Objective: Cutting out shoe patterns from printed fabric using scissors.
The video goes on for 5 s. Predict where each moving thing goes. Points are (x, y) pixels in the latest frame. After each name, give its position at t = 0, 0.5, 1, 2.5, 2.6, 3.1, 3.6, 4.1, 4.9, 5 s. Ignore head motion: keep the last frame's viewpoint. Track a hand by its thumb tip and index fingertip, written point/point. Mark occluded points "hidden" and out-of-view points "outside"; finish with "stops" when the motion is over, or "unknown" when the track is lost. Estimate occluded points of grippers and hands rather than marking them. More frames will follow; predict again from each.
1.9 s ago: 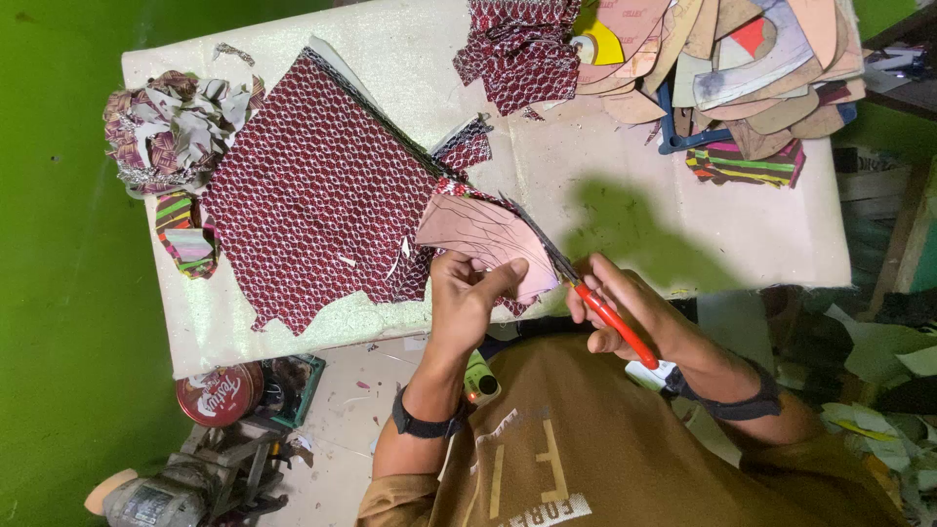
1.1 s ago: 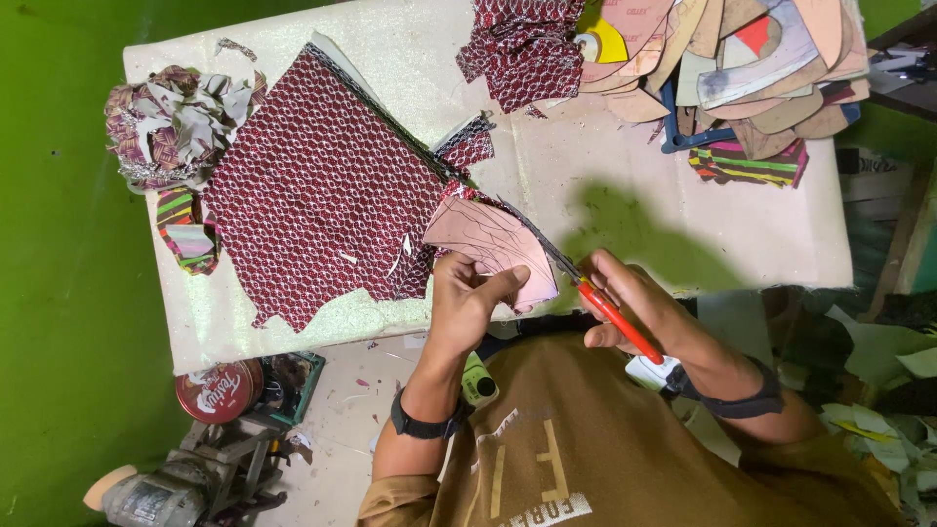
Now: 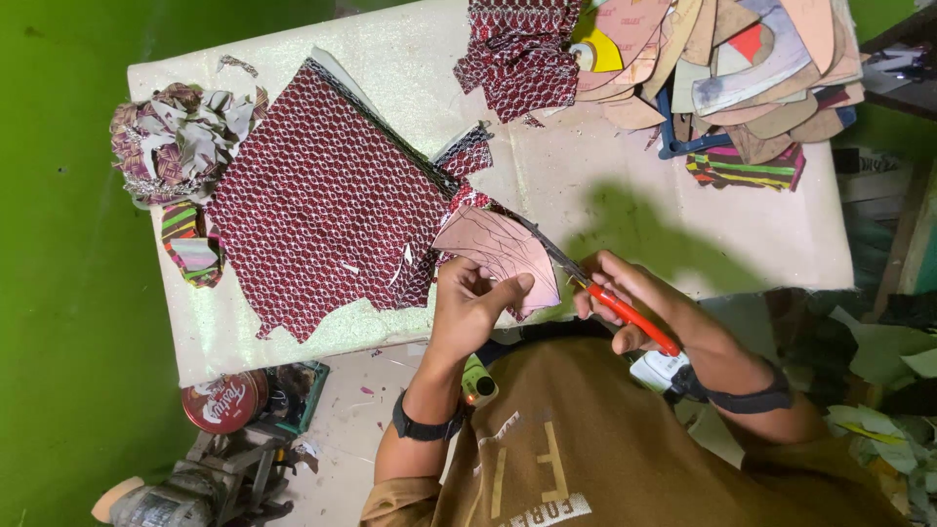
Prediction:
scissors with orange and yellow handles: (589, 284) (588, 276) (586, 279) (615, 223) (610, 221) (590, 226) (594, 233) (592, 236) (486, 290) (452, 294)
curved pink shoe template: (502, 250) (507, 248) (505, 249) (535, 236) (534, 235) (522, 234) (482, 247) (461, 247) (349, 244) (341, 249)
left hand: (527, 281)/(521, 283) (531, 280)/(526, 280) (529, 281)/(521, 289) (564, 258)/(560, 263) (562, 259)/(554, 264) (509, 232)/(514, 235) (467, 240)/(470, 240) (447, 239)/(451, 239) (341, 240)/(346, 249) (336, 246)/(342, 245)
right hand: (609, 338)/(594, 302) (609, 354)/(588, 276) (604, 353)/(607, 294) (588, 262)/(606, 230) (587, 263)/(609, 235) (573, 266)/(591, 241) (599, 254)/(610, 238) (600, 257)/(610, 239) (490, 300)/(494, 300) (464, 341)/(450, 303)

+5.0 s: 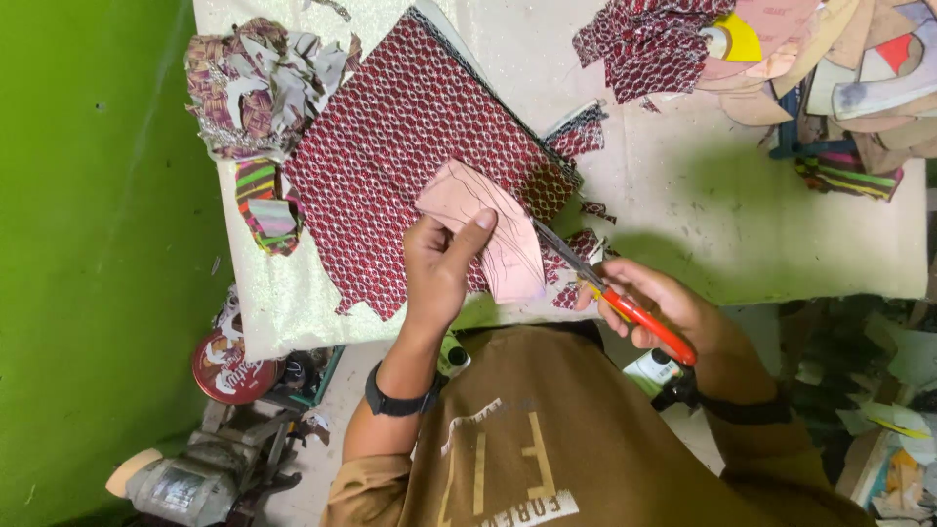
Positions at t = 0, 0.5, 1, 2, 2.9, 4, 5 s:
scissors with orange and yellow handles: (600, 287) (568, 296) (573, 278) (584, 271) (591, 270) (590, 271) (652, 264)
curved pink shoe template: (489, 224) (489, 243) (502, 234) (515, 237) (529, 249) (532, 262) (513, 228)
left hand: (486, 219)/(489, 219) (486, 239)/(494, 235) (498, 227)/(505, 220) (514, 226)/(522, 226) (530, 237)/(542, 236) (534, 249)/(547, 251) (511, 220)/(521, 214)
right hand: (625, 340)/(585, 295) (582, 279)/(554, 307) (576, 325)/(573, 288) (586, 313)/(583, 277) (592, 312)/(589, 270) (606, 326)/(587, 274) (671, 322)/(630, 276)

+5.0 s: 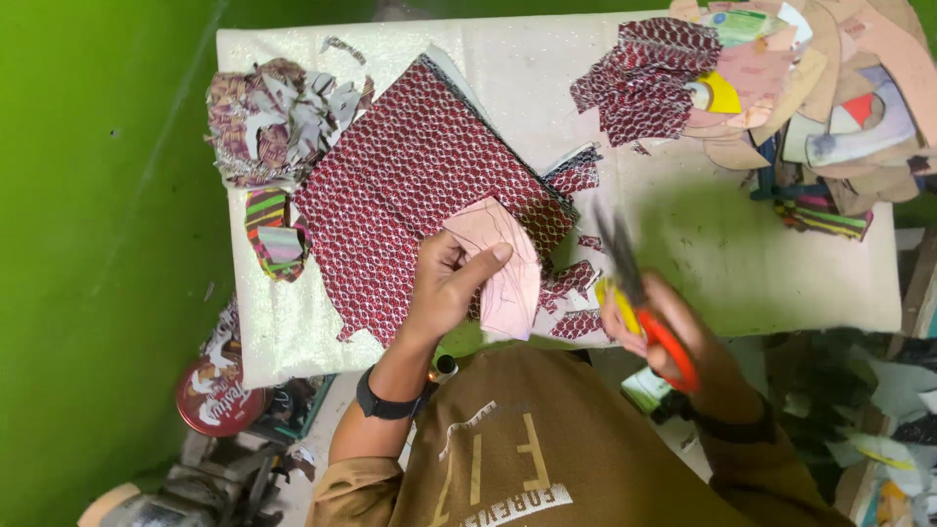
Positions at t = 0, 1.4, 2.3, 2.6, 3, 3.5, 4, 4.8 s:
scissors with orange and yellow handles: (632, 296) (629, 316) (615, 324) (608, 321) (602, 307) (587, 306) stops
curved pink shoe template: (504, 261) (536, 272) (538, 282) (539, 285) (551, 291) (545, 291) (545, 292) (544, 301)
left hand: (502, 253)/(511, 247) (521, 236)/(525, 229) (527, 247)/(528, 242) (531, 248)/(534, 249) (549, 252)/(551, 253) (540, 249)/(545, 250) (537, 252)/(543, 252) (540, 260)/(545, 262)
right hand: (650, 350)/(612, 308) (644, 295)/(612, 335) (621, 354)/(602, 342) (625, 317)/(599, 340) (604, 351)/(596, 308) (578, 343)/(591, 315) (576, 338)/(590, 318) (577, 345)/(589, 322)

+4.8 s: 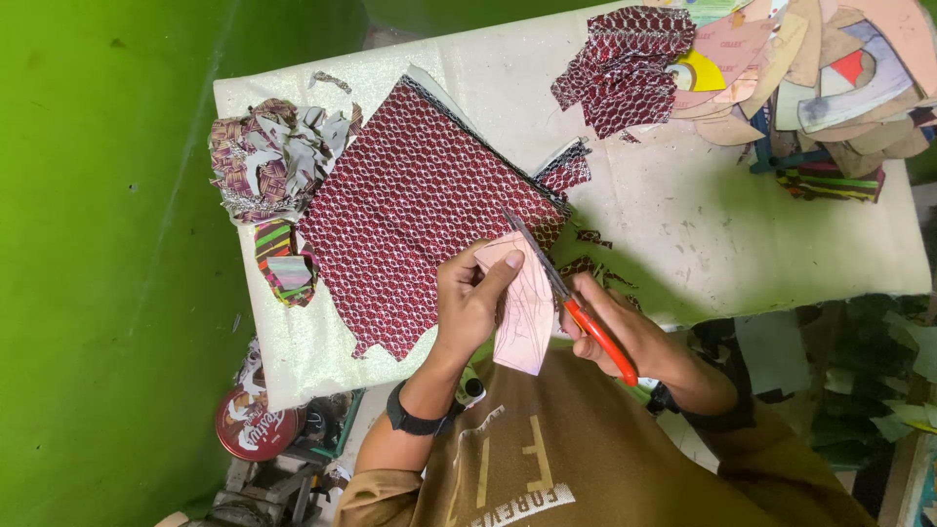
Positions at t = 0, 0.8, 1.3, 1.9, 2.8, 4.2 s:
scissors with orange and yellow handles: (567, 300) (598, 265) (569, 249) (566, 274) (561, 284) (561, 284)
curved pink shoe template: (524, 297) (519, 296) (473, 272) (508, 274) (644, 272) (635, 286)
curved red patterned fabric cutout: hidden hidden hidden hidden (630, 239) (741, 166)
left hand: (516, 258)/(522, 259) (510, 259)/(516, 260) (450, 239)/(456, 228) (512, 244)/(513, 217) (598, 224)/(606, 245) (686, 179)/(688, 183)
right hand: (561, 338)/(575, 313) (586, 302)/(589, 270) (578, 273)/(590, 243) (601, 283)/(592, 254) (716, 261)/(712, 251) (805, 173)/(803, 184)

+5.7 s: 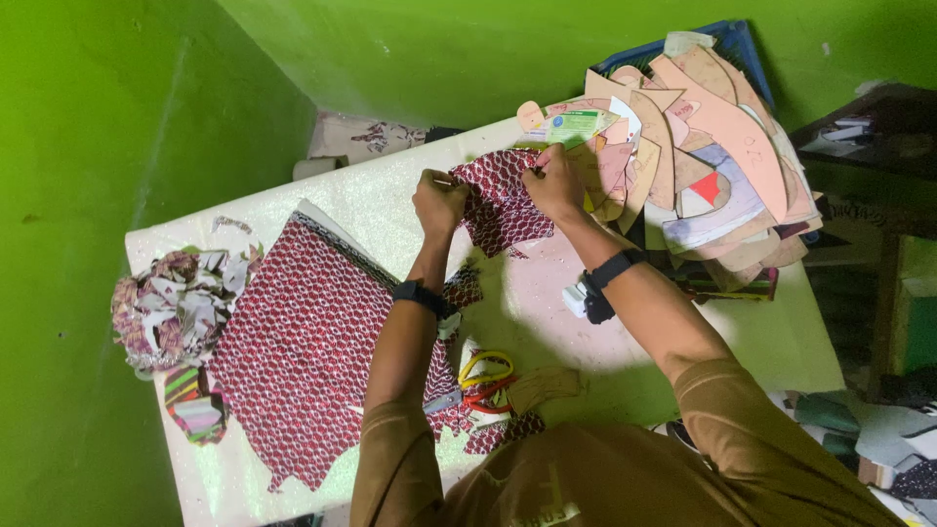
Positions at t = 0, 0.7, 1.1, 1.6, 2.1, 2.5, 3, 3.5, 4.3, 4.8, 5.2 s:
scissors with orange and yellow handles: (471, 388) (471, 388) (471, 388) (472, 397) (479, 401) (533, 389) (562, 381) (578, 382) (538, 370) (530, 387) (545, 400)
curved pink shoe template: (545, 385) (545, 385) (545, 385) (545, 385) (545, 385) (545, 385) (545, 385) (540, 387) (483, 394) (475, 406) (484, 413)
large folded red patterned fabric: (307, 347) (307, 347) (307, 347) (307, 347) (307, 347) (307, 347) (307, 347) (307, 347) (316, 386) (317, 377) (310, 395)
curved red patterned fabric cutout: (498, 170) (477, 207) (477, 207) hidden hidden hidden hidden hidden hidden hidden hidden
left hand: (461, 188)/(447, 181) (435, 282)/(431, 277) (342, 434)/(346, 427) (295, 509)/(299, 502) outside (307, 519)/(310, 510) (318, 516)/(324, 507) outside (284, 519)/outside (266, 504)/(269, 495) outside
right hand: (526, 173)/(543, 161) (500, 275)/(508, 268) (487, 436)/(482, 419) (464, 457)/(449, 427) (447, 460)/(429, 442) (489, 468)/(493, 440) (522, 438)/(547, 425) (531, 445)/(550, 432) (465, 470)/(480, 460) (453, 490)/(465, 481) (447, 510)/(459, 496)

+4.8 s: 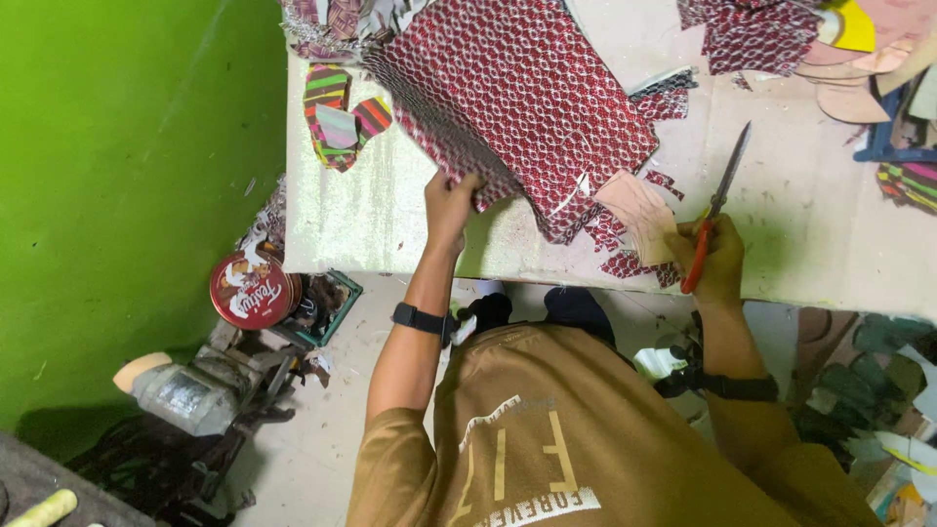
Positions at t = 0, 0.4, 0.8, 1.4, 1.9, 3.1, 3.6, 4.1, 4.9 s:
scissors with orange and yellow handles: (713, 212) (741, 214) (596, 186) (488, 166) (482, 172) (474, 180) (474, 184) (485, 193) (484, 187)
curved pink shoe template: (641, 212) (666, 212) (555, 224) (481, 224) (477, 233) stops
large folded red patterned fabric: (509, 110) (508, 116) (497, 126) (520, 132) (518, 134) (528, 132) (527, 136) (523, 134) (522, 129)
left hand: (474, 179)/(475, 175) (453, 204)/(454, 187) (436, 238)/(425, 235) (437, 242)/(433, 243) (416, 237)/(432, 234) (446, 242)/(445, 240) (449, 246)/(447, 243) (447, 247)/(437, 241) (461, 246)/(455, 239)
right hand: (671, 238)/(694, 230) (694, 235)/(717, 224) (581, 218)/(596, 200) (494, 199)/(501, 180) (487, 205)/(495, 185) (484, 204)/(488, 181) (483, 202)/(485, 177) (492, 211)/(497, 184) (489, 207)/(497, 178)

